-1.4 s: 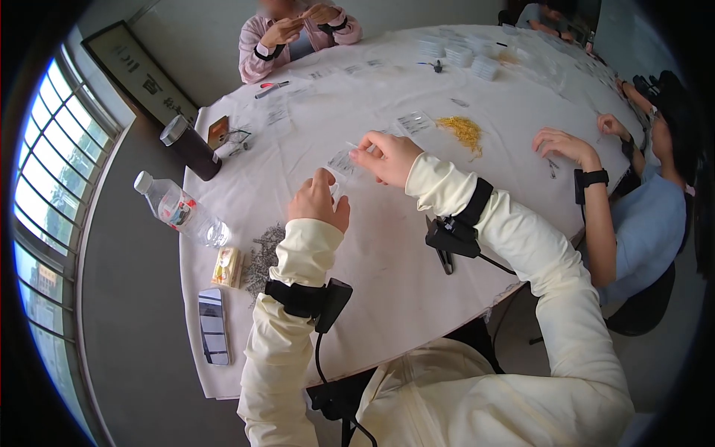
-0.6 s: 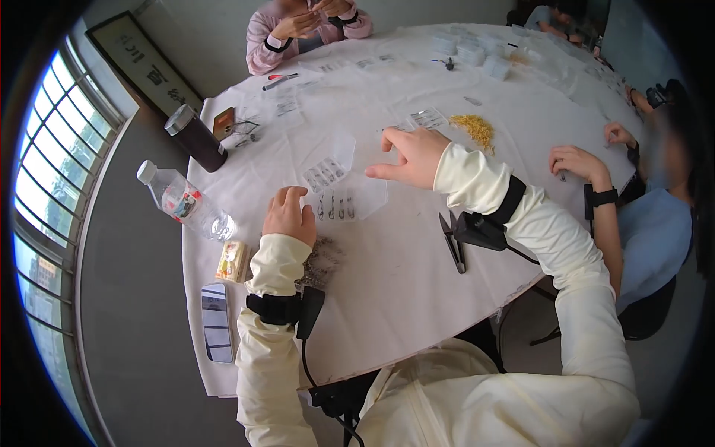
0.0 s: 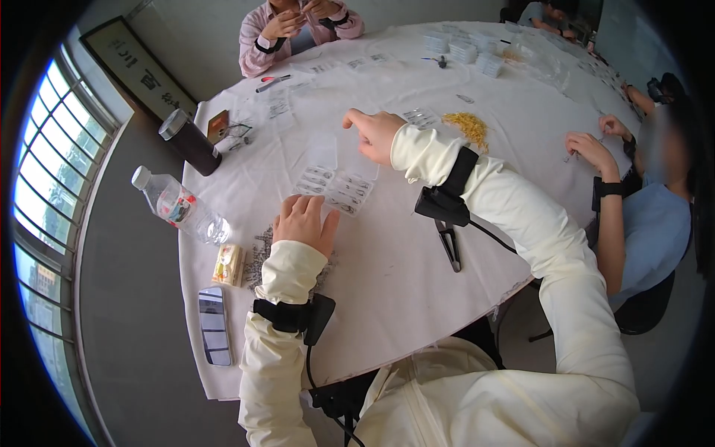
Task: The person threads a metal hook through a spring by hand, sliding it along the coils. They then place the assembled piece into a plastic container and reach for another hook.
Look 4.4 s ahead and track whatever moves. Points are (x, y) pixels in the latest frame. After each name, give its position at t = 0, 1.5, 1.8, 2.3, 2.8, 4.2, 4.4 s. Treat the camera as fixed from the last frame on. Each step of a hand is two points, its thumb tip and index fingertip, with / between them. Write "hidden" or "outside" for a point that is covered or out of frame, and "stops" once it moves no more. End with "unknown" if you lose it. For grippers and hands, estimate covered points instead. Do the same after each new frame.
clear plastic hook box: (315, 181) (308, 204) stops
clear plastic hook box: hidden (408, 162) (396, 178) stops
clear plastic hook box: (419, 117) (419, 117) (419, 117) (419, 117) (419, 120) (429, 157) (429, 157)
left hand: (333, 214)/(320, 200) (365, 240)/(345, 206) (363, 237)/(342, 204) (366, 241)/(345, 207) (368, 243)/(347, 210) (407, 261)/(402, 262) (391, 243)/(389, 246)
right hand: (363, 144)/(351, 123) (431, 104)/(427, 98) (377, 120)/(372, 117) (436, 139)/(442, 132) (453, 125)/(460, 129) (327, 245)/(324, 237) (331, 248)/(320, 237)

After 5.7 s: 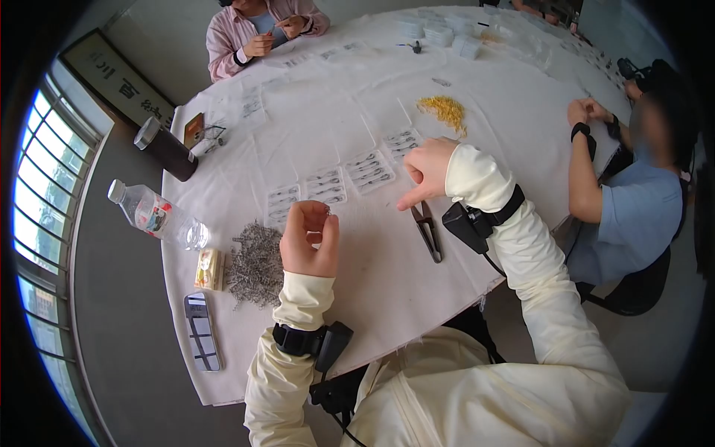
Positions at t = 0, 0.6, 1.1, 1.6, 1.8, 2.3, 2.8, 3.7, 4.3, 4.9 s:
clear plastic hook box: (402, 143) (402, 143) (404, 146) (409, 154) (423, 152) (401, 161) (362, 196) hidden hidden (419, 151)
black thread snips: (427, 231) (443, 189) (455, 172) (467, 155) (472, 148) stops
small metal spring: hidden hidden hidden hidden (361, 214) (366, 171) (317, 206) (332, 208) stops
left hand: (331, 217)/(324, 212) (332, 218)/(327, 213) (342, 222)/(337, 213) (348, 226)/(343, 217) (355, 221)/(353, 214) (362, 175)/(359, 171) (313, 207)/(311, 200) (327, 211)/(327, 200) (333, 210)/(333, 201) (334, 213)/(323, 203)
right hand: (401, 206)/(425, 178) (440, 190)/(438, 168) (414, 126)/(418, 116) (406, 120)/(408, 117) (424, 113)/(426, 119) (412, 121)/(414, 122) (389, 176)/(389, 172) (363, 174)/(361, 171) (365, 167)/(364, 162) (354, 207)/(344, 203)

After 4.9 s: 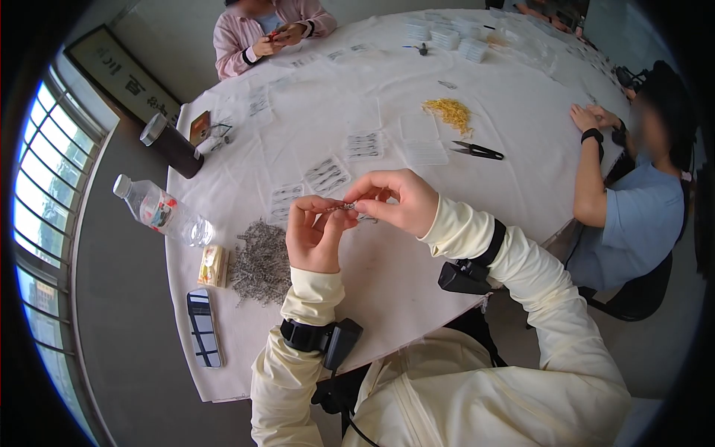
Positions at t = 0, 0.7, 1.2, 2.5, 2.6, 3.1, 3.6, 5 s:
small metal spring: (342, 208) (349, 203) (352, 205) (358, 211) stops
small metal hook: (352, 207) (355, 205) (357, 204) (364, 213) stops
left hand: (339, 212)/(329, 202) (348, 212)/(344, 198) (351, 214)/(349, 198) (358, 221)/(355, 211) (359, 220)/(356, 210) (359, 218)/(356, 211) (358, 221)/(355, 216) (357, 220)/(353, 218)
right hand: (359, 207)/(350, 202) (366, 197)/(360, 186) (364, 207)/(356, 194) (368, 205)/(363, 203) stops

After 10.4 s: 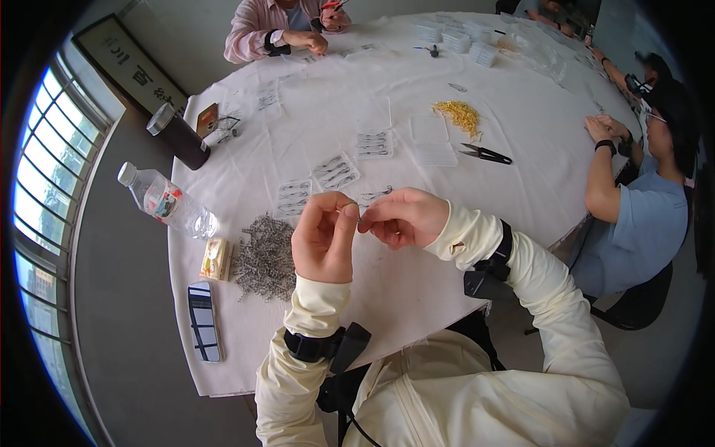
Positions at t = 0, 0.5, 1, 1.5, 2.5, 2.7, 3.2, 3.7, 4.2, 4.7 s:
small metal spring: (359, 212) (364, 209) (364, 211) (368, 211) (366, 213) (366, 211) (365, 209) (368, 217) (377, 222) (383, 232)
small metal hook: (360, 222) (367, 215) (365, 216) (369, 213) (369, 219) (369, 214) (370, 209) (372, 216) (377, 219) (383, 228)
left hand: (354, 208)/(352, 206) (356, 212)/(354, 208) (354, 214)/(353, 210) (362, 215)/(360, 211) (357, 216)/(357, 211) (356, 213)/(355, 209) (352, 215)/(354, 210) (355, 224)/(355, 217) (366, 233)/(373, 232) (368, 247)/(386, 245)
right hand: (367, 211)/(365, 232) (374, 206)/(373, 220) (370, 215)/(361, 238) (372, 210)/(371, 225) (374, 212)/(370, 221) (376, 211)/(374, 216) (380, 208)/(384, 212) (380, 214)/(386, 217) (385, 219)/(395, 225) (393, 225)/(403, 230)

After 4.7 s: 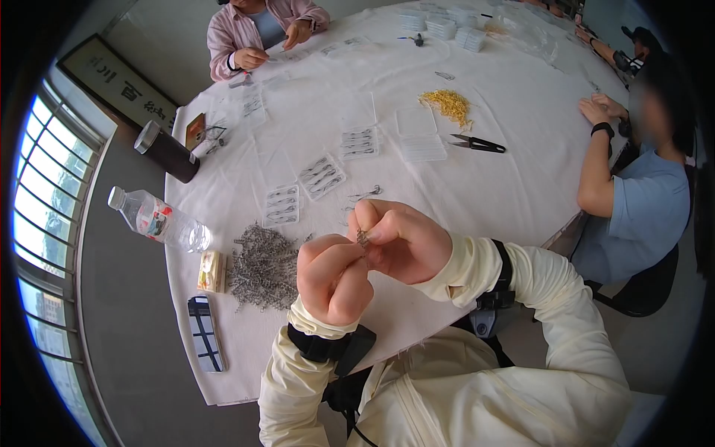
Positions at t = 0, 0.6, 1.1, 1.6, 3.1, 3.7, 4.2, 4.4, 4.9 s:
small metal spring: (362, 241) (366, 253) (362, 257) (354, 254) (360, 252) (358, 253) (361, 240) (358, 235) (354, 238)
left hand: (350, 256)/(364, 257) (358, 262)/(369, 284) (366, 273)/(345, 277) (349, 259)/(340, 267) (364, 272)/(346, 286) (362, 271)/(338, 288) (358, 264)/(339, 273) (351, 258)/(333, 264) (343, 251)/(333, 256)
right hand: (374, 233)/(385, 236) (374, 244)/(383, 244) (379, 246)/(390, 244) (371, 243)/(377, 243) (377, 246)/(383, 245) (379, 249)/(381, 248) (378, 236)/(384, 236) (376, 234)/(383, 234) (372, 231)/(373, 232)

